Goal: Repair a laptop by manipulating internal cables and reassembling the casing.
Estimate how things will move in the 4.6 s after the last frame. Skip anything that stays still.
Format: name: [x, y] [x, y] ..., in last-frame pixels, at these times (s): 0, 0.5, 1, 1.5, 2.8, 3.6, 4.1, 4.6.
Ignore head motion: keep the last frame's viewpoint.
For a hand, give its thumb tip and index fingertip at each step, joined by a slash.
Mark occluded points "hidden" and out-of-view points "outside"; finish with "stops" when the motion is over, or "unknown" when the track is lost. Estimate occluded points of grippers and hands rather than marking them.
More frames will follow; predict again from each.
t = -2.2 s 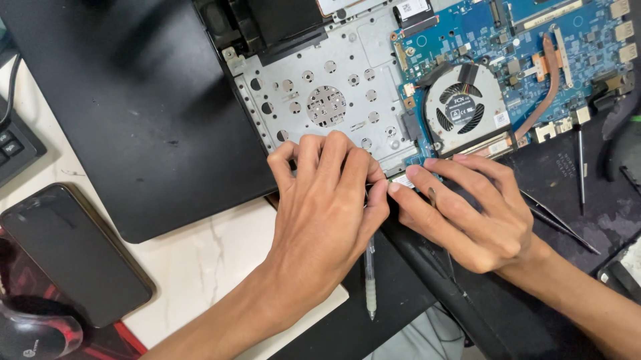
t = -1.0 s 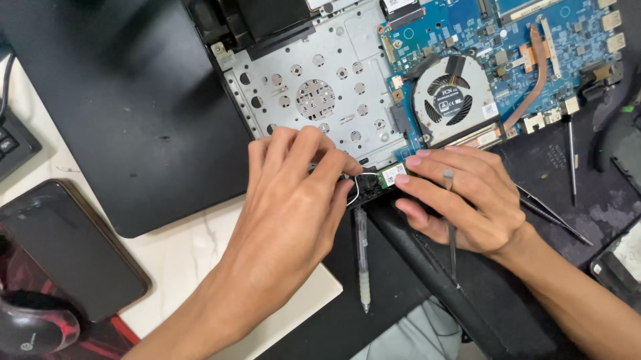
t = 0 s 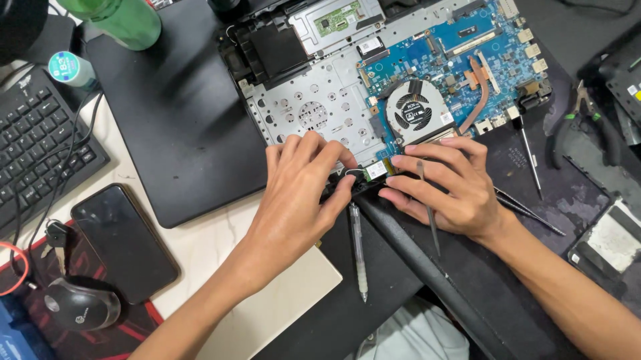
thin metal spudger: [430, 212] [422, 208] [420, 207] [425, 200] [410, 204] [414, 207] [409, 208] [407, 208]
right hand: [387, 189]/[393, 178] [381, 182]/[387, 172] [377, 181]/[379, 170] [376, 181]/[379, 165] [386, 186]/[373, 170] stops

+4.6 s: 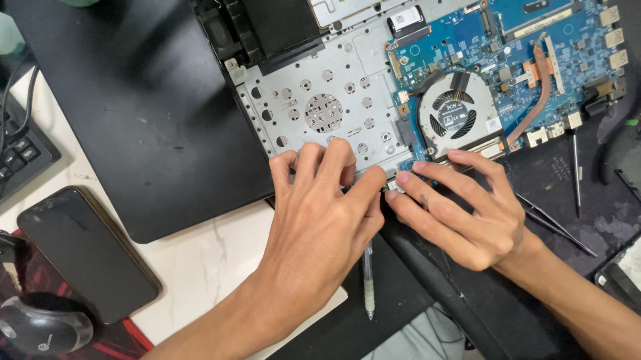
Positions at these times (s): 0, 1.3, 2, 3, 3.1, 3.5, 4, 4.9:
thin metal spudger: [436, 239] [441, 236] [439, 233] [446, 235] [447, 235] [445, 236] [450, 236] [439, 244]
thin white antenna cable: hidden [367, 198] [368, 197] [380, 211] [382, 211] [386, 197] [374, 205] [369, 210]
left hand: [377, 207]/[375, 187] [354, 193]/[357, 187] [362, 207]/[355, 192] [379, 219]/[376, 202] [378, 215]/[375, 201] [377, 197]/[372, 193] [374, 200]/[368, 196] [331, 242]/[345, 221]
right hand: [408, 207]/[396, 190] [400, 197]/[395, 189] [400, 196]/[396, 186] [389, 209]/[400, 188] [389, 208]/[399, 186] [387, 207]/[397, 190] [388, 202]/[393, 178] [381, 213]/[385, 196]

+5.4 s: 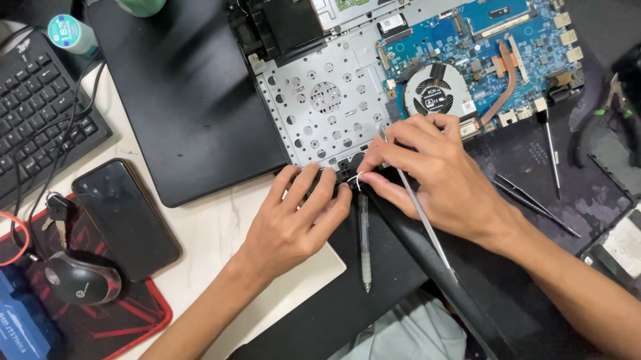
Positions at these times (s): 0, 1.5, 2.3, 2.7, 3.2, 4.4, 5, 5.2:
thin metal spudger: [416, 203] [396, 205] [400, 204] [429, 209] [426, 216] [393, 197] stops
left hand: [332, 201]/[341, 187] [339, 208]/[345, 185] [352, 184]/[345, 176] [350, 183]/[343, 175] [345, 185]/[342, 174] [346, 185]/[341, 177] [346, 183]/[344, 169] [346, 182]/[341, 174]
right hand: [368, 182]/[370, 168] [370, 184]/[365, 169] [369, 178]/[365, 159] [401, 180]/[385, 167] [394, 193]/[380, 170] [368, 180]/[370, 159] [365, 180]/[365, 158] [362, 178]/[363, 160]

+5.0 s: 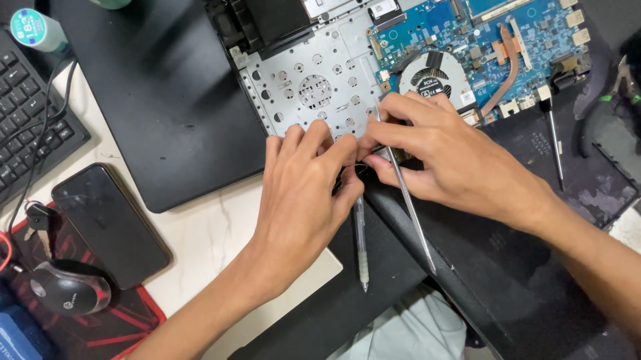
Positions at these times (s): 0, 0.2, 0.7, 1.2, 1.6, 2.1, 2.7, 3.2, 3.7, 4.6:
thin metal spudger: [405, 190] [407, 189] [416, 188] [408, 188] [426, 198] [421, 198] [425, 203] [421, 203] [419, 202] [411, 204]
left hand: [351, 175]/[349, 159] [351, 174]/[346, 165] [356, 164]/[347, 159] [358, 164]/[356, 155] [364, 161]/[363, 152] [364, 167]/[357, 160] [361, 168]/[353, 161] [361, 171]/[352, 160] [362, 173]/[351, 162] [363, 176]/[350, 167]
right hand: [371, 171]/[371, 147] [369, 169]/[369, 150] [378, 172]/[374, 155] [374, 169]/[374, 148] [398, 177]/[385, 158] [390, 174]/[375, 155] [400, 181]/[381, 166] [395, 180]/[379, 167] [390, 180]/[378, 164] [396, 180]/[378, 167]

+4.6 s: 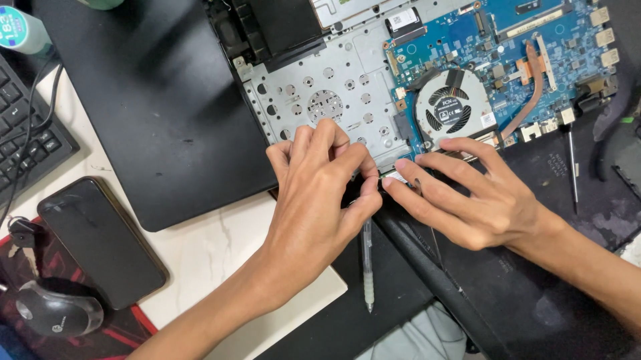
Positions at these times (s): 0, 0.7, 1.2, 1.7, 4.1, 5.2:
thin metal spudger: [428, 222] [435, 225] [434, 225] [435, 227] [574, 255] [504, 122]
thin white antenna cable: hidden [356, 204] hidden hidden hidden [355, 161]
left hand: [377, 192]/[364, 182] [380, 195]/[368, 183] [378, 195]/[368, 184] [381, 195]/[369, 184] [383, 128]/[392, 124] [349, 150]/[348, 143]
right hand: [411, 194]/[394, 181] [412, 192]/[396, 179] [413, 193]/[393, 183] [415, 193]/[394, 182] [586, 222]/[610, 195] [398, 144]/[394, 134]

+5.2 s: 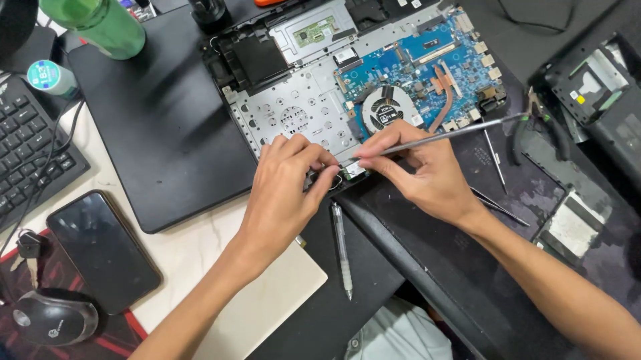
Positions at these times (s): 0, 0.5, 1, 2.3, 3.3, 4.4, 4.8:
thin metal spudger: [437, 138] [447, 145] [395, 180] [391, 184] [383, 187] stops
thin white antenna cable: [339, 180] [333, 171] [343, 167] [337, 163] hidden hidden hidden
right hand: [368, 164]/[364, 157] [380, 155]/[377, 150] [362, 180]/[359, 165] [373, 184]/[356, 169] [371, 186]/[353, 171] [368, 182]/[350, 167] [364, 182]/[352, 168]

